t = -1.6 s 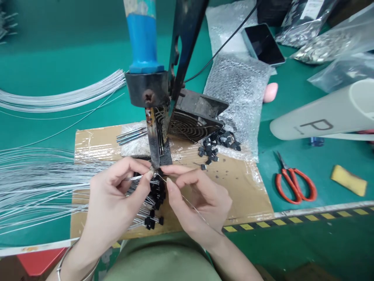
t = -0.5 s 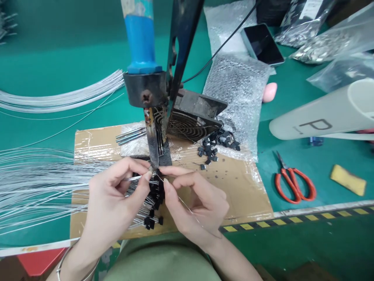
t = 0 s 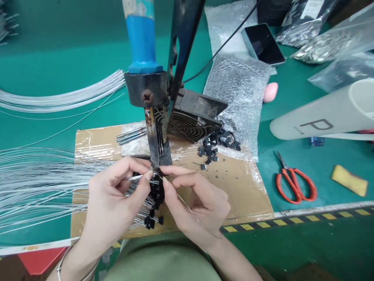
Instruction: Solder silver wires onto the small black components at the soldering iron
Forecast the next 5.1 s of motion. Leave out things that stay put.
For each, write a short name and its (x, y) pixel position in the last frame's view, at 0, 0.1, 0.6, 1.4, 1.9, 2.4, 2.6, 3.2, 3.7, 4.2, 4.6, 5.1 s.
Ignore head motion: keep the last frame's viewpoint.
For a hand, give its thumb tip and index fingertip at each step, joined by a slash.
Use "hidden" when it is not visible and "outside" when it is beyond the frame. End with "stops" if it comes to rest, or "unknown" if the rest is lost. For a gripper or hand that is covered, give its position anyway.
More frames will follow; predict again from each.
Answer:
thin solder wire: (185, 204) (185, 204) (184, 203) (184, 204) (185, 205) (186, 206) (186, 206) (186, 206) (185, 206) (187, 207) (235, 173) (253, 172)
pair of silver wires: (64, 186) (64, 186) (64, 186) (63, 186) (62, 186) (61, 187) (60, 188) (61, 188) (60, 189) (60, 190) (49, 185) hidden
pair of silver wires: (69, 126) (69, 126) (69, 126) (69, 126) (69, 126) (69, 126) (69, 126) (69, 126) (69, 126) (69, 126) (69, 126) (49, 127)
left hand: (151, 175)/(149, 179) (151, 175)/(149, 180) (151, 175)/(149, 181) (151, 175)/(149, 179) (151, 175)/(149, 180) (151, 175)/(149, 180) (151, 174)/(148, 181) (149, 176)/(149, 181) (150, 175)/(148, 181) (149, 176)/(149, 183) (135, 180)/(141, 177) (98, 112)/(99, 112)
right hand: (166, 184)/(168, 192) (166, 184)/(168, 192) (166, 184)/(167, 190) (166, 182)/(166, 190) (167, 183)/(166, 191) (167, 182)/(166, 189) (166, 183)/(165, 189) (165, 182)/(164, 189) (165, 182)/(163, 187) (165, 183)/(165, 191) (244, 167)/(223, 169) (276, 166)/(239, 161)

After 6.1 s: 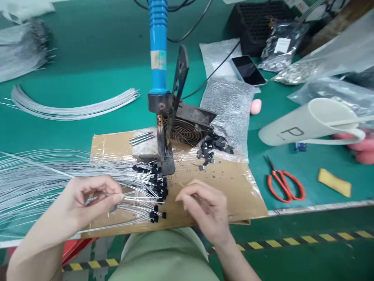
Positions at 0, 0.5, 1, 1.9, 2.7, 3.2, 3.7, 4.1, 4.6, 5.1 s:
pair of silver wires: (61, 173) (78, 183) (91, 182) (100, 182) (102, 183) (102, 183) (102, 183) (103, 184) (102, 185) (102, 188)
left hand: (119, 198)/(116, 206) (134, 195)/(131, 206) (161, 199)/(161, 208) (160, 190)/(156, 196) (162, 190)/(159, 200) (160, 189)/(159, 197) (160, 189)/(160, 197) (158, 187)/(159, 194) (158, 187)/(159, 193) (156, 185)/(157, 191)
right hand: (182, 194)/(179, 206) (163, 200)/(170, 210) (165, 198)/(169, 212) (165, 189)/(162, 189) (168, 189)/(165, 192) (171, 189)/(165, 190) (170, 186)/(166, 191) (170, 185)/(167, 188) (169, 185)/(167, 188) (167, 186)/(164, 185)

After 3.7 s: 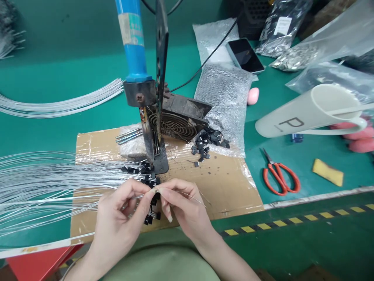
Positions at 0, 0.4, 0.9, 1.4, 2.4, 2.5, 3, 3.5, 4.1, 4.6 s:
thin solder wire: (188, 196) (190, 196) (189, 196) (187, 196) (189, 195) (189, 195) (191, 192) (216, 186) (217, 190) (214, 188)
small black component: (196, 165) (196, 165) (196, 165) (196, 165) (196, 165) (196, 165) (196, 165) (195, 163) (197, 163) (188, 170)
left hand: (151, 192)/(151, 201) (149, 190)/(150, 197) (149, 189)/(150, 196) (146, 188)/(147, 194) (148, 195)/(149, 198) (147, 194)/(149, 197) (147, 192)/(149, 195) (144, 187)/(145, 186) (145, 189)/(147, 191) (145, 188)/(145, 191)
right hand: (161, 190)/(157, 194) (161, 188)/(158, 191) (160, 189)/(158, 191) (158, 189)/(155, 188) (160, 191)/(158, 194) (160, 190)/(157, 193) (159, 189)/(156, 191) (196, 162)/(199, 162) (199, 165)/(195, 166) (188, 171)/(187, 172)

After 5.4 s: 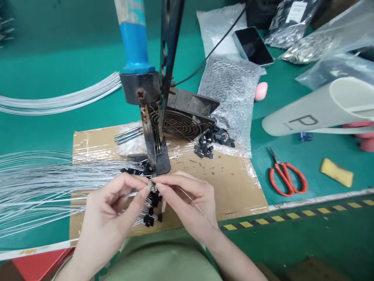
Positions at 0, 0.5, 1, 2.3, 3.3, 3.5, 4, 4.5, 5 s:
thin solder wire: (193, 201) (193, 201) (197, 202) (185, 192) (185, 193) (185, 194) stops
pair of silver wires: (69, 206) (71, 205) (71, 204) (69, 183) (66, 184) (66, 184) (63, 185) stops
small black component: (153, 185) (154, 185) (154, 180) (151, 167) (151, 169) stops
left hand: (148, 190)/(150, 195) (151, 190)/(153, 195) (150, 184)/(149, 189) (150, 170)/(147, 175) (149, 171)/(147, 175) (149, 172)/(148, 176) (148, 170)/(149, 175) (147, 171)/(148, 175) (148, 172)/(147, 177)
right hand: (158, 188)/(151, 182) (159, 186)/(153, 181) (185, 180)/(173, 164) (168, 180)/(175, 190) (168, 179)/(174, 189) (167, 180)/(174, 190) (167, 181)/(171, 189) stops

